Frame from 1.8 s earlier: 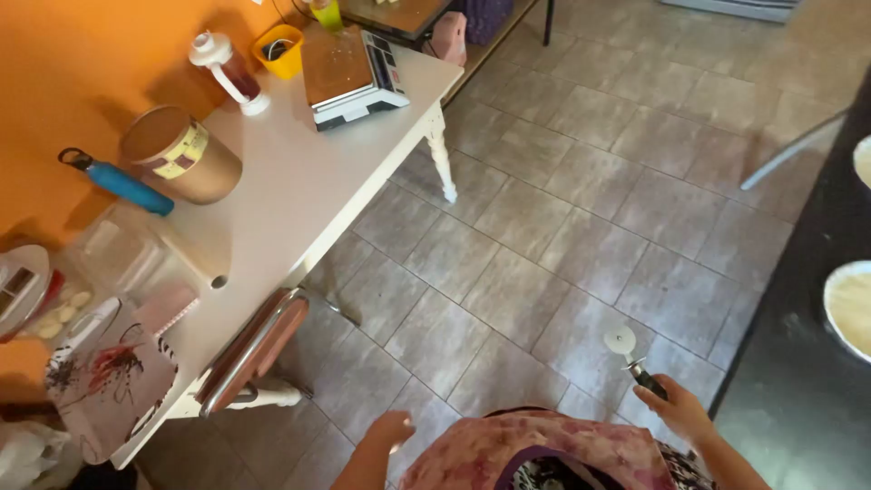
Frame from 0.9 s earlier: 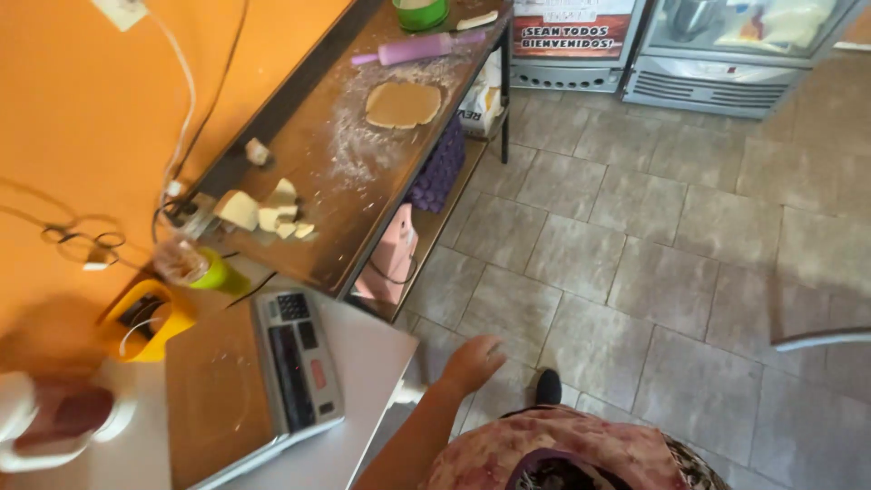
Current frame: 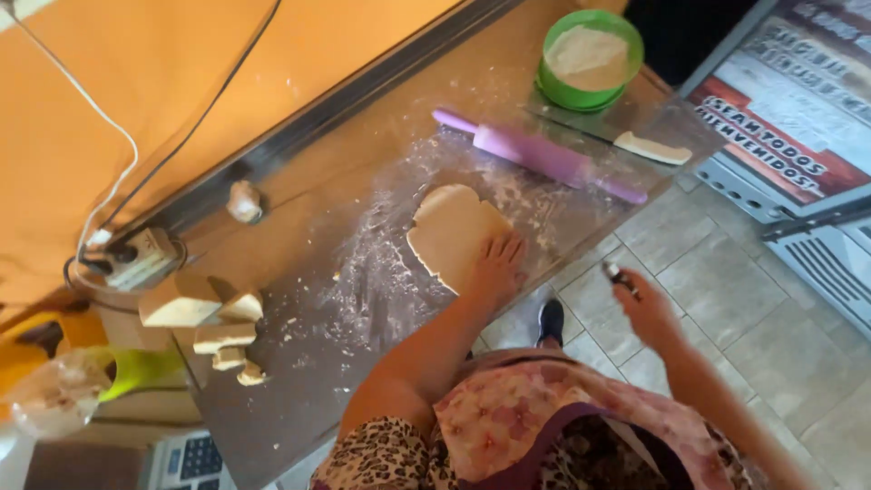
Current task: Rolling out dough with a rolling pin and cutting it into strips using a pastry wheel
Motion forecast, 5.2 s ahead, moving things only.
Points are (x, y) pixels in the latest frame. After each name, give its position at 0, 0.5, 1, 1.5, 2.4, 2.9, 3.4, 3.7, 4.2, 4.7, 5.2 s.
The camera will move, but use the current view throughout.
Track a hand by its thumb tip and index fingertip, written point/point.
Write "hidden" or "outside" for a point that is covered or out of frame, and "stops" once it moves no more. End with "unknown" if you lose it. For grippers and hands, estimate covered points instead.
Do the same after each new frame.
pastry wheel with black handle: (618, 276) (592, 148) (600, 156) stops
sheet of dough: (457, 235) (434, 228) (432, 230) (456, 224) (458, 227) stops
purple rolling pin: (535, 155) (535, 155) (535, 155) (535, 155) (535, 155) (529, 162) (463, 267) (424, 215) (485, 253) (481, 250) (434, 225)
left hand: (527, 278)/(527, 246) (466, 286)/(442, 250) (429, 250)/(388, 251) (456, 238)/(415, 216) (466, 237)/(417, 226) (477, 255)/(430, 236) (404, 312)/(399, 315) (359, 267)/(358, 259) (424, 318)/(419, 306) (421, 294)/(415, 296) (377, 266)/(372, 271)
right hand: (616, 287)/(618, 274) (602, 156)/(598, 147) (443, 208)/(429, 183) (487, 213)/(475, 180) (510, 174)/(499, 171) (597, 195)/(603, 198) (520, 217)/(513, 219) (484, 177)/(479, 174) (550, 210)/(529, 207) (538, 203)/(529, 200) (502, 191)/(500, 185)

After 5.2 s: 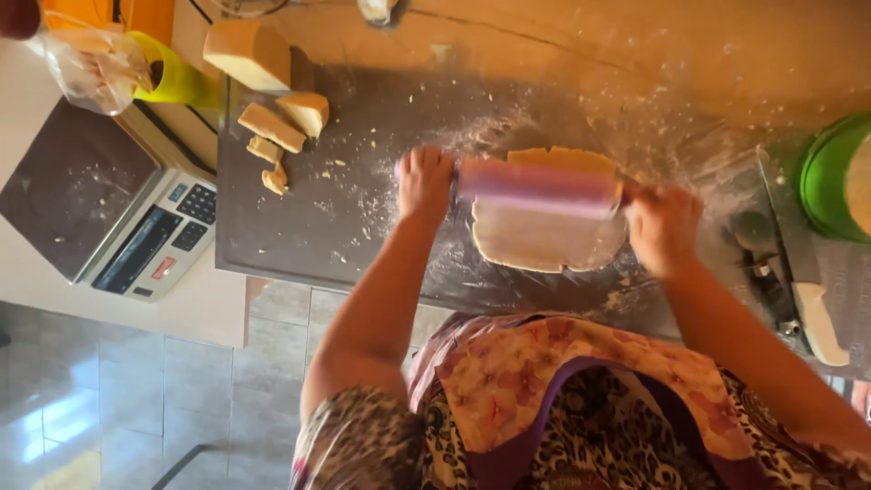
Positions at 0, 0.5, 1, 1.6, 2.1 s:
purple rolling pin: (539, 186) (530, 271) (578, 188) (702, 212) (718, 208)
left hand: (452, 175)/(444, 176) (444, 257)/(441, 259) (467, 184)/(479, 168) (577, 214)/(546, 160) (556, 285)/(563, 241)
right hand: (634, 213)/(639, 206) (625, 281)/(617, 268) (679, 207)/(675, 211) (746, 301)/(738, 302) (641, 247)/(649, 227)

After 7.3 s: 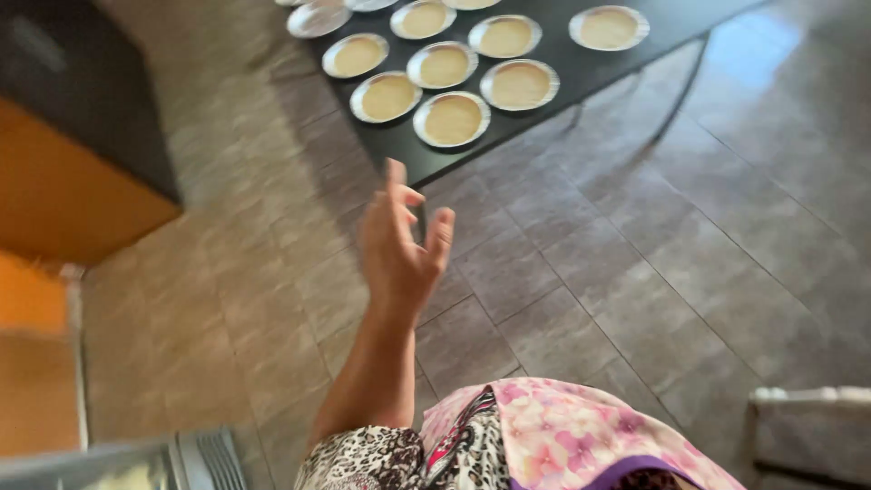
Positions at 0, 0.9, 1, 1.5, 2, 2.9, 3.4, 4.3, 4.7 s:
left hand: (448, 224)/(392, 181) outside outside outside outside outside outside outside outside

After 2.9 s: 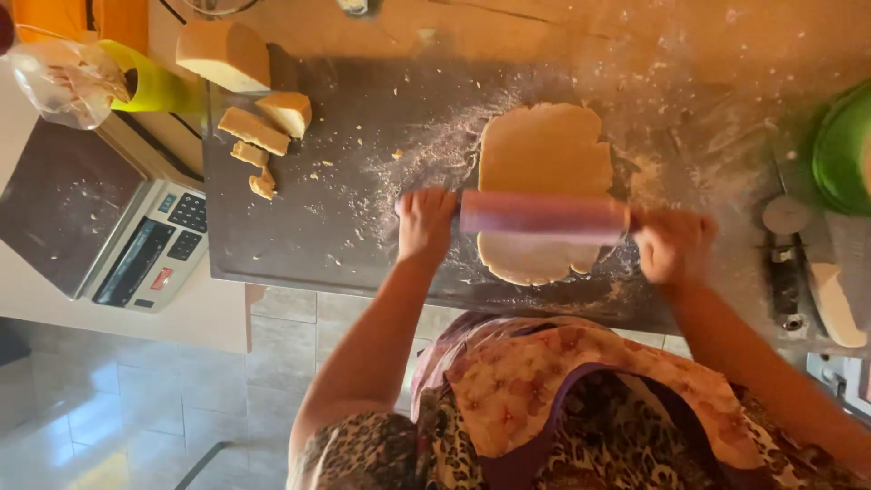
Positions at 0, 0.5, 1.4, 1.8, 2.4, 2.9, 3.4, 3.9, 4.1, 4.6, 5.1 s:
sheet of dough: (544, 188) (544, 188) (544, 188) (539, 201) (528, 201) (537, 216) stops
purple rolling pin: (544, 218) (562, 113) (703, 159) (691, 167) (691, 167) (662, 176) (682, 163) (518, 264) (500, 245) (494, 252) (577, 166)
left hand: (448, 209)/(449, 200) (445, 117)/(455, 107) (524, 194)/(482, 158) (499, 226)/(493, 217) (455, 221)/(448, 217) (524, 214)/(492, 166) (573, 278)/(561, 220) (423, 242)/(417, 217) (414, 227)/(407, 226) (409, 241)/(404, 243) (460, 175)/(469, 153)
right hand: (646, 226)/(640, 219) (671, 131)/(661, 132) (739, 265)/(745, 266) (591, 187)/(612, 153) (597, 194)/(608, 178) (697, 267)/(726, 246) (719, 248)/(725, 253) (610, 277)/(625, 273) (590, 253)/(604, 257) (590, 261)/(593, 255) (675, 180)/(685, 186)

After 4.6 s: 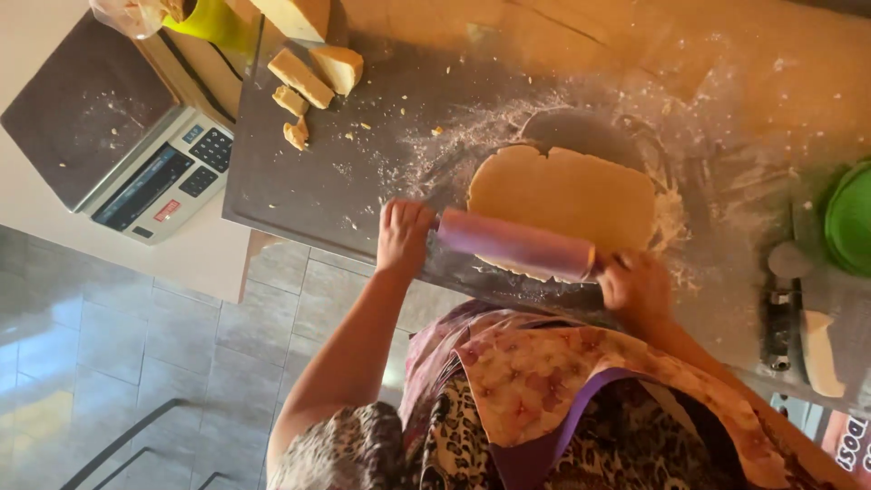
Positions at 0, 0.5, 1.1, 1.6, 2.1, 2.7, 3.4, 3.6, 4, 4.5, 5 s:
sheet of dough: (559, 210) (559, 210) (559, 210) (559, 210) (559, 210) (559, 210) (559, 210) (559, 210) (559, 210) (563, 228) (565, 210)
purple rolling pin: (517, 245) (614, 179) (616, 183) (552, 289) (550, 171) (609, 200) (719, 241) (754, 223) (745, 227) stops
left hand: (433, 221)/(428, 222) (494, 167)/(507, 148) (499, 167)/(509, 151) (452, 260)/(455, 259) (451, 146)/(455, 140) (492, 194)/(504, 176) (549, 211)/(516, 165) (658, 252)/(633, 191) (492, 217)/(447, 185) (499, 234)/(500, 233) (505, 155)/(501, 150)
right hand: (605, 272)/(609, 266) (699, 209)/(707, 216) (698, 218)/(707, 227) (629, 311)/(630, 294) (639, 204)/(648, 205) (697, 237)/(705, 240) (740, 319)/(745, 317) (761, 306)/(768, 307) (644, 223)/(658, 201) (606, 192)/(611, 175) (597, 260)/(601, 263)

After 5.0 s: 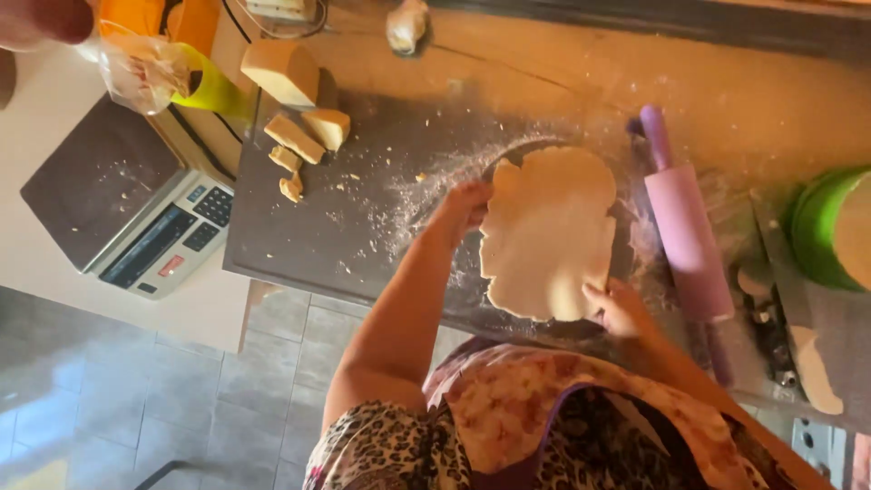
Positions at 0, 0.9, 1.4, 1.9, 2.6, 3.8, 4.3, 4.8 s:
purple rolling pin: (687, 244) (699, 247) (703, 240) (554, 332) (541, 303) (582, 143) (552, 298) (575, 158)
left hand: (488, 188)/(484, 184) (623, 314)/(621, 255) (611, 238)/(594, 184) (455, 291)/(447, 263) (446, 294)/(457, 279) (467, 154)/(488, 130) (445, 307)/(455, 295) (469, 165)/(483, 146)
right hand: (584, 282)/(589, 284) (709, 330)/(723, 331) (726, 319)/(730, 326) (633, 330)/(633, 325) (640, 332)/(623, 306) (675, 173)/(663, 172) (642, 337)/(620, 313) (671, 193)/(654, 181)

